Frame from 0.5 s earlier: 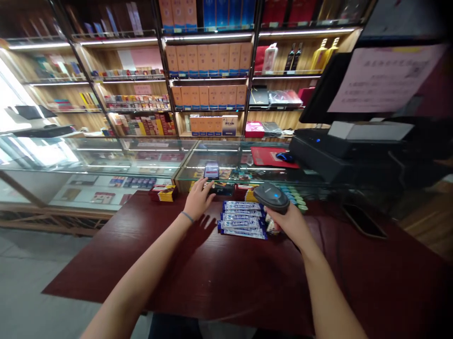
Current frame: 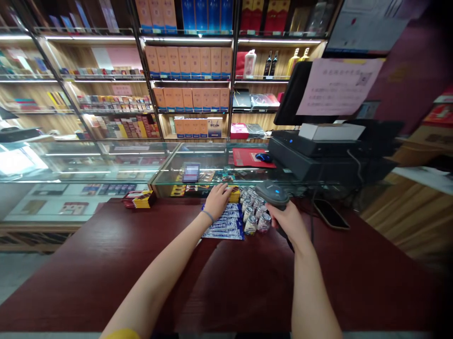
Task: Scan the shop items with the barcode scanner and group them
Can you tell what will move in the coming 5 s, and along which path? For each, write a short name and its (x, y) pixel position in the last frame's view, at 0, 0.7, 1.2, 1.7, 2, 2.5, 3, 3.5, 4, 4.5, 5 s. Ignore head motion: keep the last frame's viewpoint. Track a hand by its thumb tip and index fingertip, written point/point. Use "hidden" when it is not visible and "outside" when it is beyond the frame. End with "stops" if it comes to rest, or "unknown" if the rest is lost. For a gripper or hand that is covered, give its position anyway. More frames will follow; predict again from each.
black handheld barcode scanner: (273, 195) (268, 195) (233, 204) (203, 225) (204, 224) (204, 222) (203, 222) (203, 223) (205, 223) (233, 203) (266, 195)
flat yellow and maroon packet: (230, 190) (222, 189) (174, 202) (171, 202) (171, 202) (167, 201) (136, 194) stops
left hand: (228, 197)/(234, 188) (218, 192)/(222, 189) (172, 204)/(166, 204) (168, 206)/(163, 206) (168, 206)/(163, 207) (164, 205)/(160, 205) (127, 200)/(132, 194) (136, 200)/(142, 197) (144, 202)/(147, 195) (157, 195)/(158, 187) (217, 195)/(221, 186)
right hand: (265, 204)/(270, 207) (261, 204)/(265, 203) (227, 216)/(231, 204) (204, 238)/(203, 220) (205, 238)/(204, 220) (203, 235)/(205, 220) (201, 235)/(203, 221) (202, 235)/(204, 220) (204, 234)/(205, 219) (227, 214)/(231, 204) (258, 203)/(263, 201)

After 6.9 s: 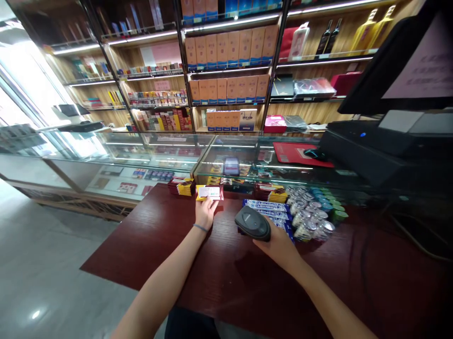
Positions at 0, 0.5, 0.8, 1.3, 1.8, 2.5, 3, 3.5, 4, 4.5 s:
black handheld barcode scanner: (253, 223) (254, 221) (255, 221) (253, 223) (257, 222) (265, 216) (315, 200) (346, 198) (348, 198) (297, 204)
flat yellow and maroon packet: (210, 193) (209, 191) (197, 187) (181, 183) (182, 180) stops
flat yellow and maroon packet: (271, 187) (271, 187) (271, 187) (271, 187) (271, 187) (271, 187) (271, 187) (271, 187) (271, 186) (216, 191)
left hand: (209, 196)/(206, 194) (209, 195)/(206, 194) (197, 188)/(194, 189) (177, 189)/(183, 184) (183, 187)/(188, 184) (188, 187)/(188, 180) (240, 186)/(241, 179) (279, 200)/(287, 190) (269, 191)/(276, 186) (218, 195)/(211, 191)
right hand: (255, 238)/(252, 220) (257, 236)/(255, 219) (255, 235)/(255, 221) (254, 236)/(252, 220) (256, 233)/(256, 218) (262, 227)/(263, 213) (306, 211)/(308, 202) (334, 209)/(340, 211) (333, 208)/(337, 205) (287, 215)/(293, 205)

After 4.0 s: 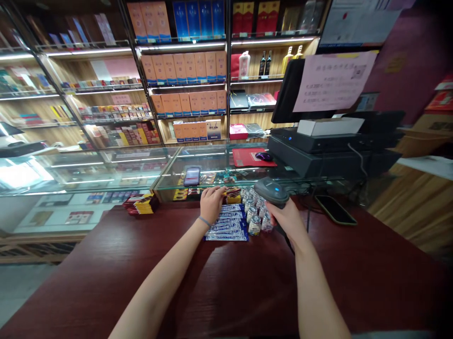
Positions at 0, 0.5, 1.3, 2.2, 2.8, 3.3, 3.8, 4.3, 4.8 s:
black handheld barcode scanner: (273, 192) (238, 203) (209, 228) (206, 224) (204, 225) (207, 225) (224, 210) (263, 197) (271, 196)
flat yellow and maroon packet: (226, 190) (176, 204) (170, 207) (152, 200) (139, 199) stops
left hand: (222, 196)/(227, 190) (176, 207)/(170, 205) (168, 209)/(164, 210) (149, 203)/(146, 204) (136, 205)/(142, 203) (142, 204)/(147, 200) (152, 200)/(152, 192) (214, 198)/(219, 189) (230, 200)/(234, 196)
right hand: (263, 202)/(268, 199) (230, 215)/(236, 205) (210, 242)/(209, 224) (204, 237)/(205, 224) (202, 237)/(203, 224) (205, 236)/(206, 223) (220, 222)/(222, 209) (256, 208)/(260, 202) (263, 206)/(269, 204)

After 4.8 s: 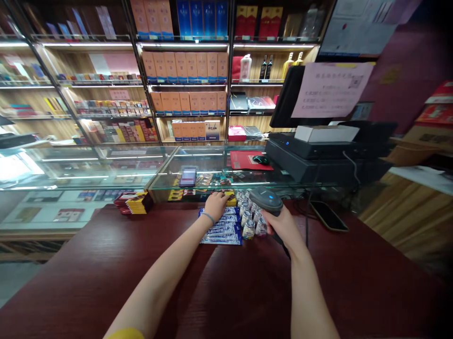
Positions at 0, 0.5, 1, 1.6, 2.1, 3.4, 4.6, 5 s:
black handheld barcode scanner: (266, 201) (257, 203) (219, 217) (203, 232) (203, 230) (200, 228) (235, 207) (263, 201)
flat yellow and maroon packet: (226, 195) (214, 194) (169, 205) (165, 207) (163, 205) (133, 196) stops
left hand: (226, 202)/(229, 199) (212, 197)/(214, 193) (166, 210)/(163, 207) (161, 211)/(160, 209) (159, 211)/(157, 213) (132, 202)/(138, 199) (167, 199)/(170, 190) (219, 204)/(225, 195)
right hand: (258, 210)/(264, 209) (250, 211)/(254, 203) (216, 230)/(217, 214) (204, 246)/(202, 226) (204, 242)/(204, 226) (196, 238)/(199, 228) (227, 217)/(232, 206) (254, 209)/(259, 204)

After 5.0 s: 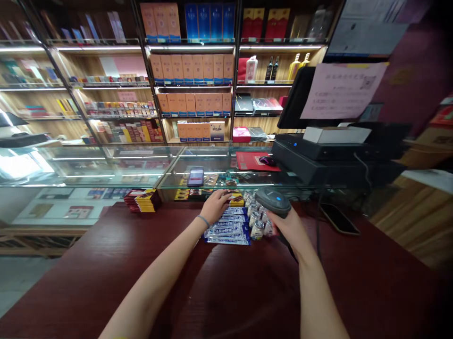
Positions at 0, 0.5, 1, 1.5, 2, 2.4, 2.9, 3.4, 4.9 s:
black handheld barcode scanner: (273, 202) (280, 201) (273, 202) (238, 212) (213, 231) (213, 230) (213, 224) (211, 224) (242, 207)
flat yellow and maroon packet: (233, 196) (233, 197) (220, 189) (177, 206) (177, 207) (175, 207) (159, 199) (138, 194) (141, 192)
left hand: (227, 204)/(233, 195) (234, 204)/(239, 200) (213, 194)/(216, 190) (175, 210)/(173, 208) (174, 210)/(173, 208) (174, 211)/(171, 209) (155, 203)/(152, 207) (136, 198)/(141, 193) (170, 198)/(170, 188)
right hand: (265, 210)/(269, 205) (271, 209)/(275, 206) (263, 208)/(268, 205) (229, 223)/(234, 213) (213, 245)/(210, 225) (214, 244)/(213, 228) (210, 237)/(212, 223) (206, 235)/(209, 221) (234, 218)/(238, 208)

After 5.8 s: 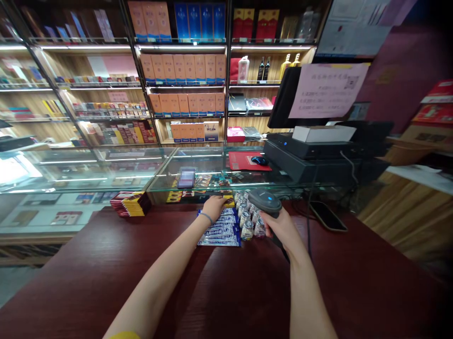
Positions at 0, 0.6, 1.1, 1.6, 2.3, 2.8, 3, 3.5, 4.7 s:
black handheld barcode scanner: (265, 202) (257, 202) (217, 218) (205, 231) (207, 226) (204, 225) (203, 225) (206, 225) (244, 205)
flat yellow and maroon packet: (224, 198) (201, 195) (163, 208) (162, 207) (157, 205) (117, 193) (117, 196) (125, 195) (125, 196)
left hand: (227, 206)/(230, 203) (196, 196)/(198, 195) (167, 211)/(164, 209) (166, 210)/(164, 209) (161, 208)/(158, 213) (118, 198)/(118, 196) (114, 200)/(120, 196) (125, 201)/(131, 197) (183, 195)/(184, 188)
right hand: (258, 210)/(262, 209) (248, 210)/(254, 211) (211, 230)/(216, 217) (205, 245)/(203, 228) (204, 239)/(207, 226) (200, 236)/(204, 224) (198, 236)/(202, 222) (201, 235)/(205, 223) (237, 216)/(242, 206)

